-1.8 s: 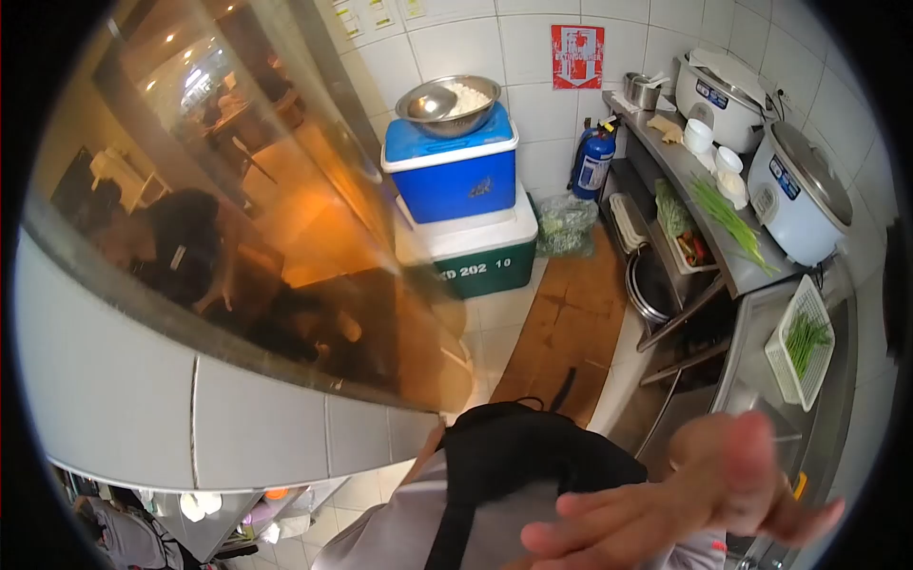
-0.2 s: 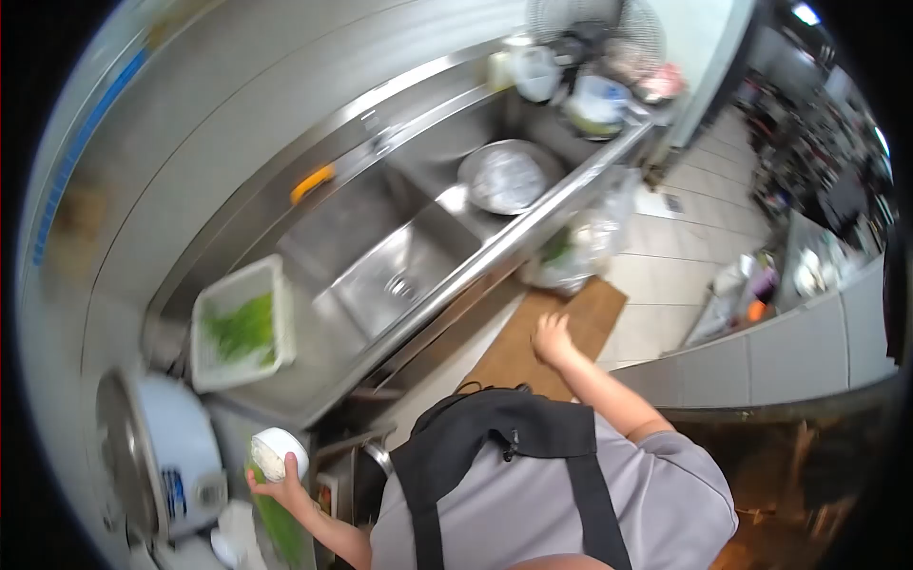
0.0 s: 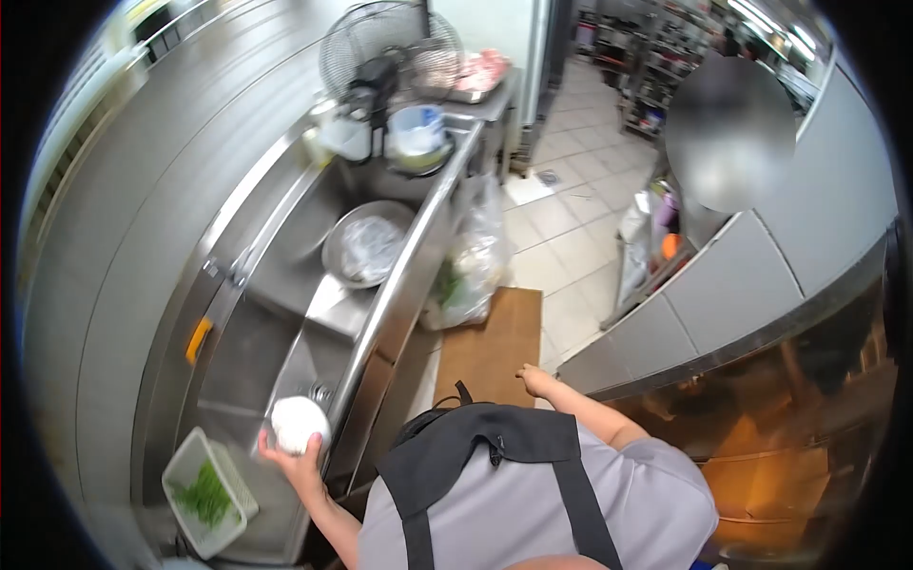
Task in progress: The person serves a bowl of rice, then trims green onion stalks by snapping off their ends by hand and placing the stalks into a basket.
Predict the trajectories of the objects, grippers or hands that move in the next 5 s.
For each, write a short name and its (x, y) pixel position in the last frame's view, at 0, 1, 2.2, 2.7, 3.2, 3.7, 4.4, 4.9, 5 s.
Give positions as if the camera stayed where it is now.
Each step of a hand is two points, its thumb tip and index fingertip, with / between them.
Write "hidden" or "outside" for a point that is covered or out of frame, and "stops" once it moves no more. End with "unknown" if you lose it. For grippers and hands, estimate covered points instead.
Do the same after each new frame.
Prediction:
white bowl of rice: (298, 425) (649, 136) (708, 151) hidden hidden hidden hidden hidden hidden
left hand: (316, 436)/(265, 427) (658, 136)/(639, 121) (722, 174)/(709, 147) (603, 377)/(617, 383) (510, 569)/(506, 560) outside outside outside outside
right hand: (527, 382)/(513, 375) (611, 341)/(608, 347) (527, 338)/(515, 338) (520, 433)/(509, 434) outside outside outside outside outside

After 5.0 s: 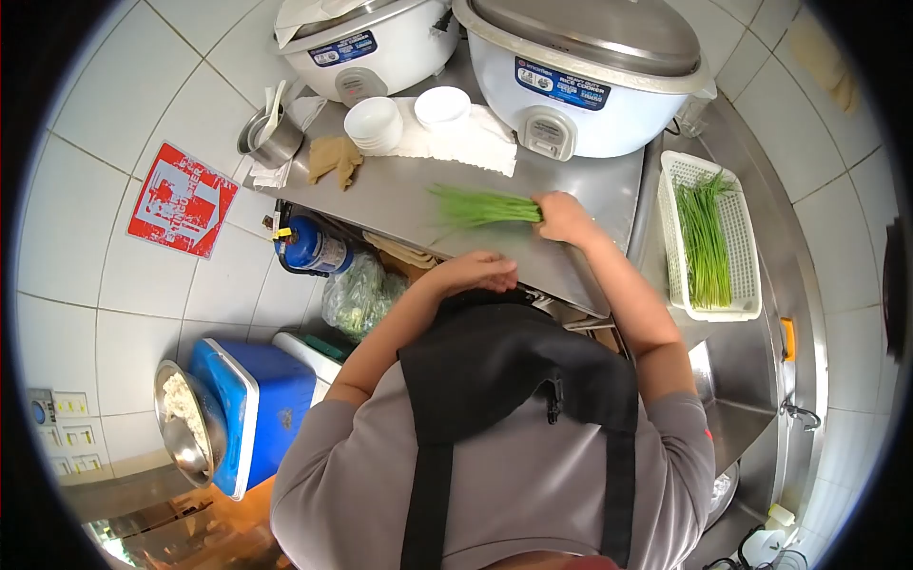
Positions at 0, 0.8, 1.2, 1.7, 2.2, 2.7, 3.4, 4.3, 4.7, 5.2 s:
bunch of green onions: (496, 208) (538, 143) (473, 203) (500, 208) stops
green onion stalk: hidden hidden hidden hidden hidden (805, 263) (660, 159) (577, 176) (616, 176) (574, 159)
left hand: (512, 258)/(517, 262) (569, 140)/(551, 122) (391, 151)/(377, 149) (517, 219)/(513, 183) (533, 228)/(527, 186) (608, 220)/(618, 196) (684, 221)/(689, 220) (642, 217)/(645, 214) (639, 234)/(632, 238) (614, 201)/(605, 207)
right hand: (544, 219)/(537, 204) (543, 205)/(546, 169) (521, 216)/(511, 197) (577, 209)/(579, 178) (704, 279)/(708, 281) (811, 289)/(805, 287) (677, 244)/(672, 240) (671, 232)/(668, 233) (686, 221)/(682, 220) (645, 222)/(641, 212)

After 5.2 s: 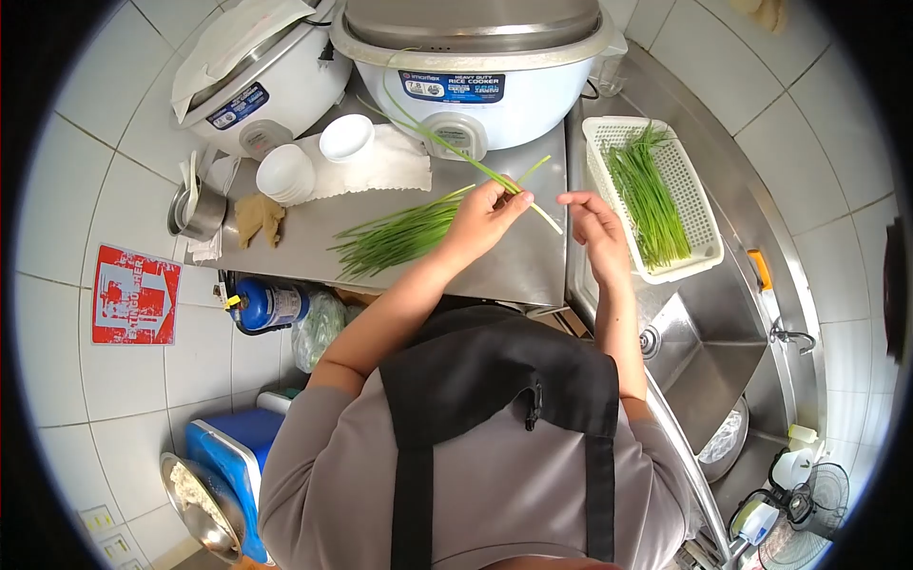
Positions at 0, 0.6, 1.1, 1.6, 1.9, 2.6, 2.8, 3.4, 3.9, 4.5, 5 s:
green onion stalk: (478, 164) (469, 196) (525, 242) (457, 219) (421, 204) (417, 252) (387, 163) (400, 190) hidden hidden hidden
left hand: (530, 196)/(523, 204) (528, 199)/(532, 197) (531, 249)/(507, 250) (451, 225)/(442, 214) (403, 212)/(392, 199) (430, 252)/(424, 261) (389, 186)/(421, 186) (283, 222)/(279, 203) (407, 191)/(408, 166) (468, 235)/(450, 193) (468, 233)/(448, 187)
right hand: (571, 209)/(564, 199) (564, 194)/(559, 203) (590, 209)/(585, 200) (572, 242)/(577, 238) (573, 228)/(579, 248) (604, 173)/(594, 185) (541, 179)/(529, 177) (466, 201)/(468, 200) (517, 200)/(519, 198) (719, 278)/(711, 287) (643, 225)/(639, 218)

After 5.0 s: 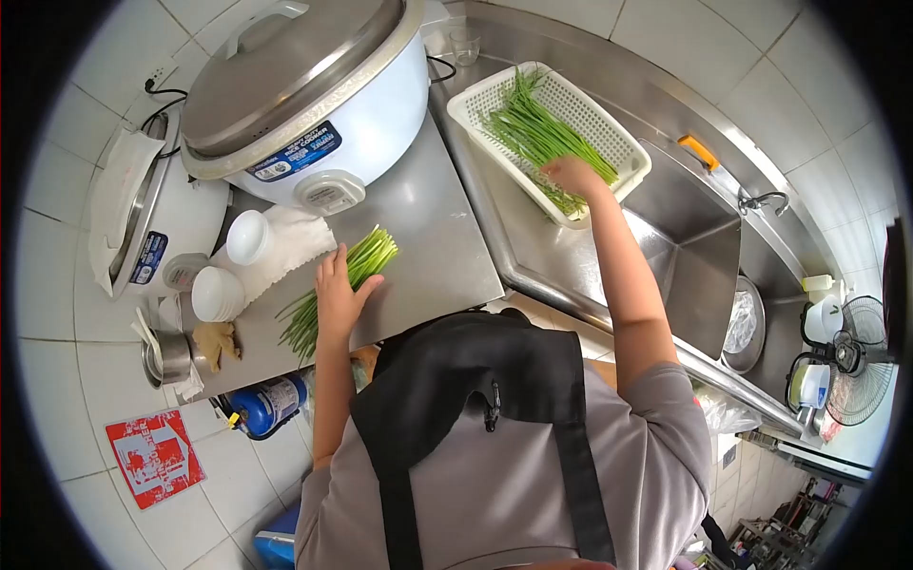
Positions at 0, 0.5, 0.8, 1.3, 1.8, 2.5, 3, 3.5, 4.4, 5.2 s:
green onion stalks: hidden hidden hidden hidden hidden (622, 136) (598, 114) (551, 137) (511, 147) (477, 151)
left hand: (379, 274)/(342, 242) (491, 238)/(490, 209) (566, 193)/(571, 190) (552, 208)/(547, 210) (549, 214)/(563, 209) (601, 138)/(590, 126) (598, 117)/(600, 123) (540, 134)/(548, 143) (510, 128)/(517, 135) (484, 136)/(487, 139)
right hand: (550, 175)/(544, 169) (547, 163)/(555, 145) (577, 175)/(574, 170) (565, 176)/(567, 165) (571, 169)/(576, 150) (663, 127)/(662, 122) (613, 99)/(610, 96) (569, 130)/(568, 131) (657, 75)/(653, 75) (594, 104)/(592, 105)

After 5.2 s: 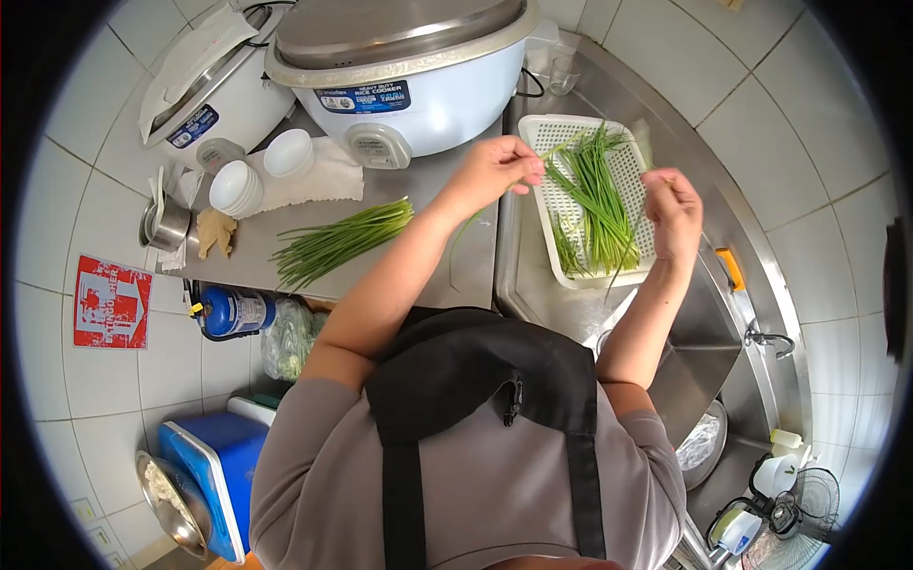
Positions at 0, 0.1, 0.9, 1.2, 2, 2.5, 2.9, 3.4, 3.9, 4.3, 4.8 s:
green onion stalks: (525, 168) (520, 158) (570, 162) (514, 118) (499, 122) (478, 124) (311, 146) (339, 221) hidden hidden hidden
left hand: (537, 158)/(539, 162) (534, 147)/(537, 153) (594, 136)/(593, 163) (532, 68)/(546, 95) (494, 63)/(516, 86) (449, 54)/(483, 72) (262, 122)/(319, 132) (346, 214)/(346, 211) (399, 231)/(382, 195) (392, 234)/(380, 197) (478, 196)/(480, 161)
right hand: (650, 174)/(647, 173) (666, 171)/(661, 168) (629, 136)/(619, 136) (554, 171)/(537, 167) (503, 184)/(499, 183) (495, 208)/(479, 213) (528, 194)/(524, 200) (566, 234)/(568, 235) (567, 264)/(558, 259) (615, 240)/(623, 234) (672, 192)/(675, 189)

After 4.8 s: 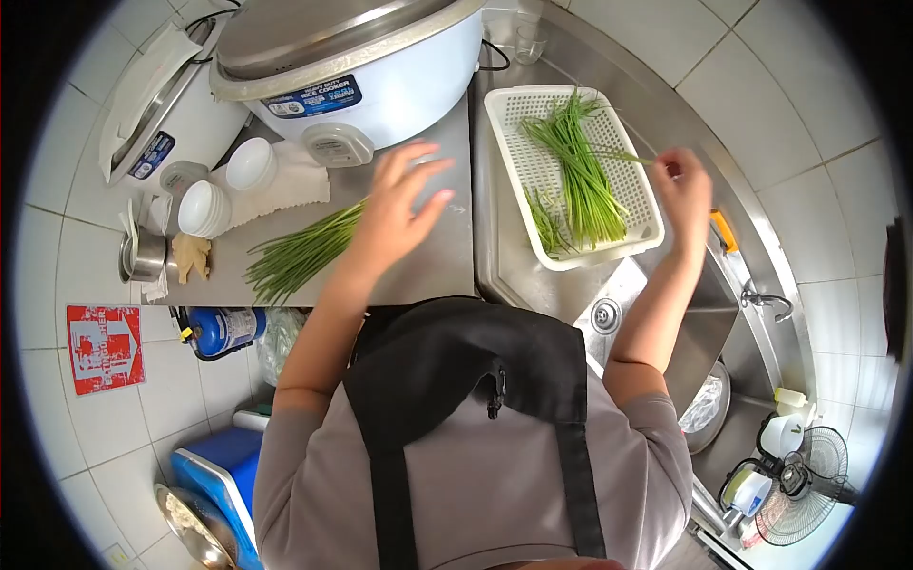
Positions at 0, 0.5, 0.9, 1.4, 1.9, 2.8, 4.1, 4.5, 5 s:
green onion stalk: (616, 155) (575, 191) (545, 173) (500, 145) (536, 137) (441, 125) (246, 158) (311, 213) hidden
left hand: (442, 189)/(440, 152) (589, 162)/(610, 179) (558, 166)/(559, 169) (516, 141)/(517, 146) (547, 134)/(543, 146) (433, 20)/(468, 35) (205, 139)/(226, 152) (324, 205)/(324, 202) (344, 241)/(327, 206)
right hand: (656, 161)/(660, 158) (654, 129)/(641, 123) (574, 152)/(572, 152) (609, 147)/(610, 148) (579, 151)/(584, 145) (455, 192)/(452, 187) (550, 152)/(541, 155) (544, 218)/(543, 217) (600, 190)/(599, 187)

